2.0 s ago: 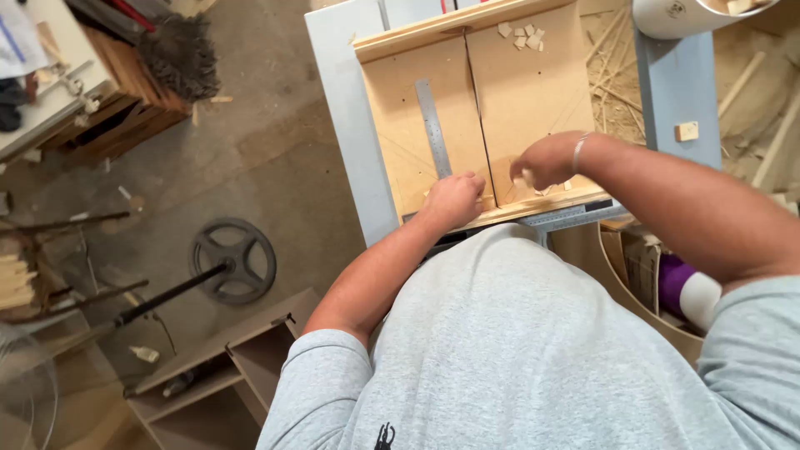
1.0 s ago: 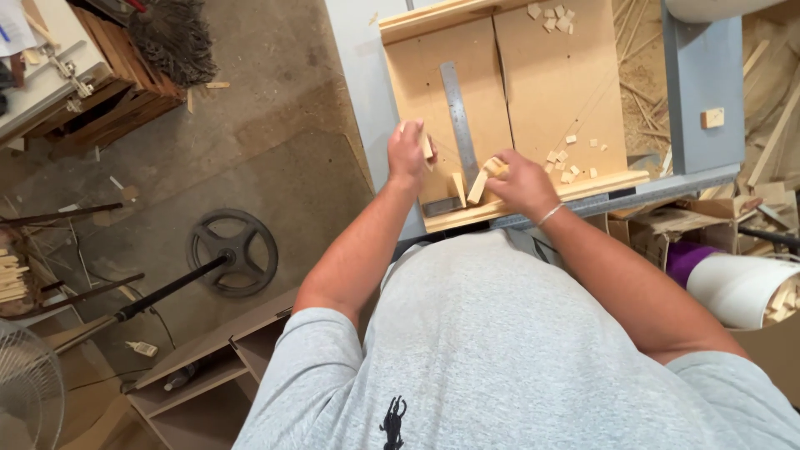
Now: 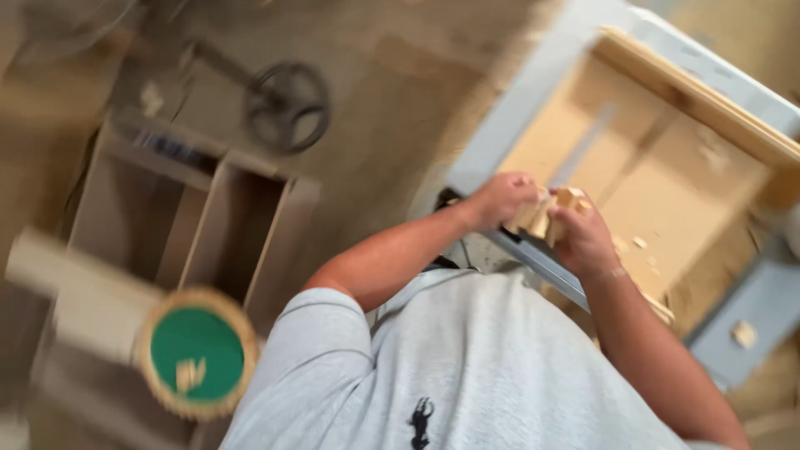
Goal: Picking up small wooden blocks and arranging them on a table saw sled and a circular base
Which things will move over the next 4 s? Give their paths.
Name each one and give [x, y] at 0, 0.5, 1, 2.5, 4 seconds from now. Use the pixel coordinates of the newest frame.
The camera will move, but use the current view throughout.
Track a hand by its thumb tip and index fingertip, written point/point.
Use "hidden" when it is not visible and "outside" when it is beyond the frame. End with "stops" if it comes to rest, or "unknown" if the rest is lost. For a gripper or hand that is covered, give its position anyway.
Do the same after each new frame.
bunch of small wooden wedges: [550, 210] [402, 362] [257, 403] [164, 392] hidden
left hand: [539, 193]/[534, 194] [409, 347]/[411, 336] [250, 386]/[260, 376] [229, 405]/[241, 413] [462, 218]/[456, 215]
right hand: [544, 210]/[551, 189] [405, 368]/[398, 326] [258, 409]/[253, 374] [306, 315]/[315, 303] [610, 286]/[614, 291]

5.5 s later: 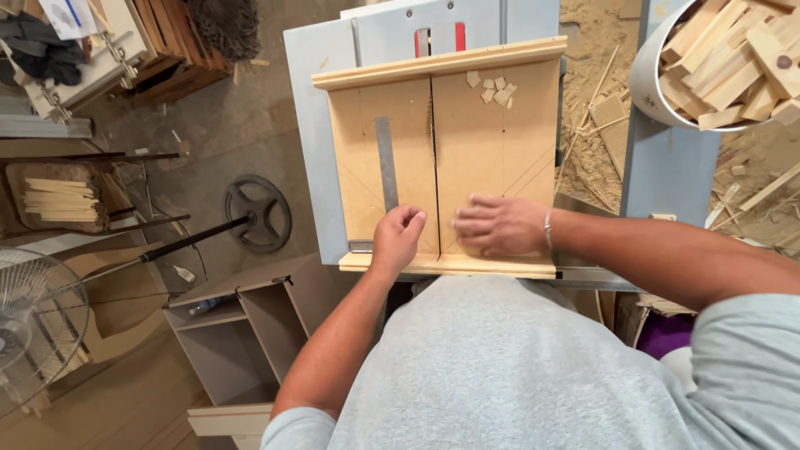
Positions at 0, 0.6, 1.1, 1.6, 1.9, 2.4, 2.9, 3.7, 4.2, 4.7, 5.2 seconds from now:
handful of tiny wood offcuts: [465, 225] [488, 189] [504, 101] [490, 92] stops
left hand: [423, 216]/[426, 217] [426, 298]/[450, 281] unknown
right hand: [474, 263]/[457, 244] [482, 205]/[485, 200] [484, 150]/[498, 151] [518, 193]/[525, 197] [500, 242]/[505, 238] [687, 108]/[743, 79] [713, 55]/[735, 72] [724, 83]/[707, 34] [671, 103]/[624, 46] [674, 126]/[637, 52] [690, 113]/[640, 46]

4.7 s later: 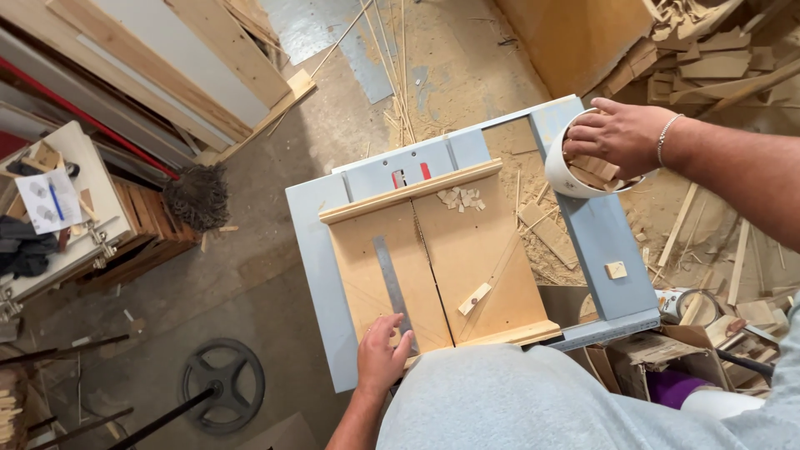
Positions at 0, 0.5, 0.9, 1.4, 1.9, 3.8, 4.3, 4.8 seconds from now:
thin wooden wedge: hidden hidden hidden hidden [556, 200] hidden hidden outside
left hand: [408, 334]/[403, 317] [399, 340]/[393, 325] [395, 339]/[391, 326] [395, 336]/[392, 324] [401, 335]/[398, 324] outside outside outside
right hand: [608, 190]/[566, 152] [614, 181]/[566, 148] [622, 176]/[571, 148] [615, 180]/[576, 163] [567, 208]/[543, 192] unknown

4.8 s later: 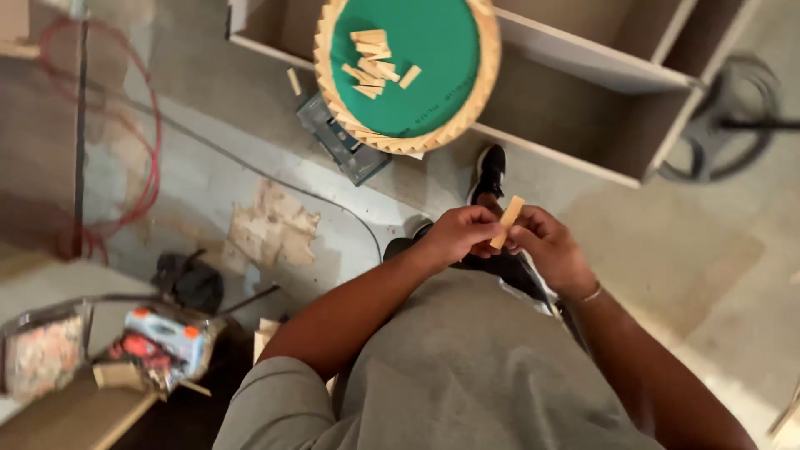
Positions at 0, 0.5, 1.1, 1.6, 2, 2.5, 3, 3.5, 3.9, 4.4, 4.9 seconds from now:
thin wooden wedge: [508, 221] [476, 112] [472, 68] [481, 70] [481, 68] [481, 67] [480, 66] [480, 64] [480, 62] [479, 66] [444, 71]
thin wooden wedge: [409, 76] [409, 76] [409, 76] [409, 76] [409, 76] [409, 76] [409, 76] [409, 76] [409, 76] [409, 76] [426, 82]
left hand: [503, 226]/[500, 225] [481, 118]/[476, 119] [469, 68]/[474, 70] [473, 78]/[475, 83] [475, 69]/[473, 71] [478, 70]/[476, 66] [479, 70]/[476, 57] [479, 66]/[477, 51] [477, 70]/[477, 43] [473, 67]/[467, 66] [426, 73]/[422, 73]
right hand: [512, 227]/[509, 212] [481, 113]/[483, 116] [476, 79]/[472, 79] [482, 80]/[481, 81] [482, 82]/[480, 82] [481, 75]/[479, 79] [483, 72]/[480, 73] [483, 73]/[482, 75] [482, 72]/[479, 73] [476, 79]/[483, 79] [446, 76]/[455, 75]

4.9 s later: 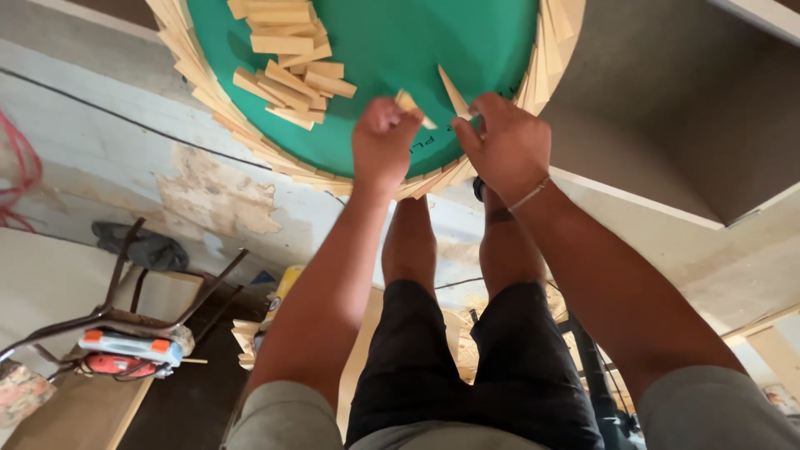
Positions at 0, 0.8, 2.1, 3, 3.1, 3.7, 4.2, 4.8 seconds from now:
thin wooden wedge: [415, 109] [574, 84] [580, 82] [586, 59] [585, 51] [586, 56] [578, 64] [584, 72]
left hand: [415, 115]/[409, 113] [514, 99]/[502, 87] [554, 92]/[522, 89] [551, 68]/[521, 84] [548, 66]/[521, 80] [548, 61]/[515, 81] [557, 77]/[522, 86] [561, 95]/[520, 96]
right hand: [457, 119]/[476, 113] [600, 80]/[590, 83] [596, 87]/[590, 76] [568, 66]/[570, 75] [561, 67]/[566, 72] [579, 55]/[581, 67] [597, 44]/[590, 60] [543, 127]/[551, 122]

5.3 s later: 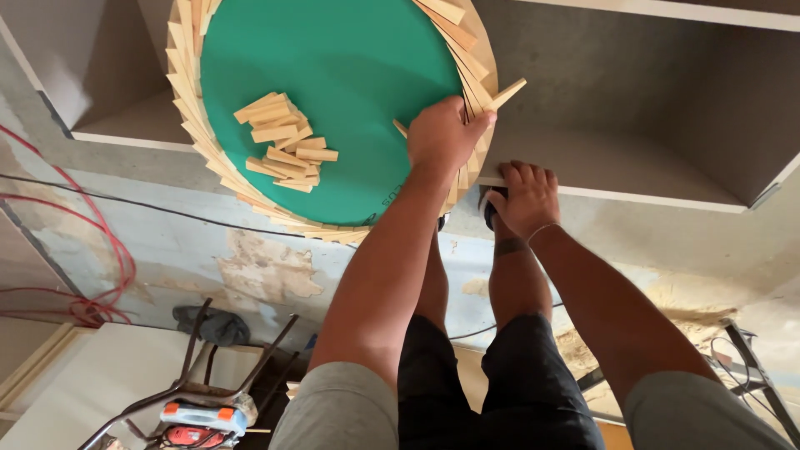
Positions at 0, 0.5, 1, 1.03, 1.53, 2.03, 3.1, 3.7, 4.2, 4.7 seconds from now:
thin wooden wedge: [401, 129] [401, 129] [401, 129] [401, 129] [491, 157] [489, 144] [502, 92] stops
thin wooden wedge: [506, 95] [510, 87] [508, 88] [508, 88] [507, 88] [501, 94] hidden hidden [492, 70] [492, 70]
left hand: [492, 121]/[462, 133] [490, 110]/[463, 121] [389, 132]/[398, 155] [389, 133]/[399, 156] [475, 160]/[471, 160] [472, 153]/[479, 138] [484, 161]/[478, 135] [483, 166]/[485, 129] [480, 162]/[484, 130] [476, 160]/[480, 132]
right hand: [489, 193]/[503, 166] [495, 95]/[494, 89] [494, 95]/[495, 89] [493, 95]/[495, 90] [493, 95]/[500, 98] [497, 126]/[494, 143] unknown

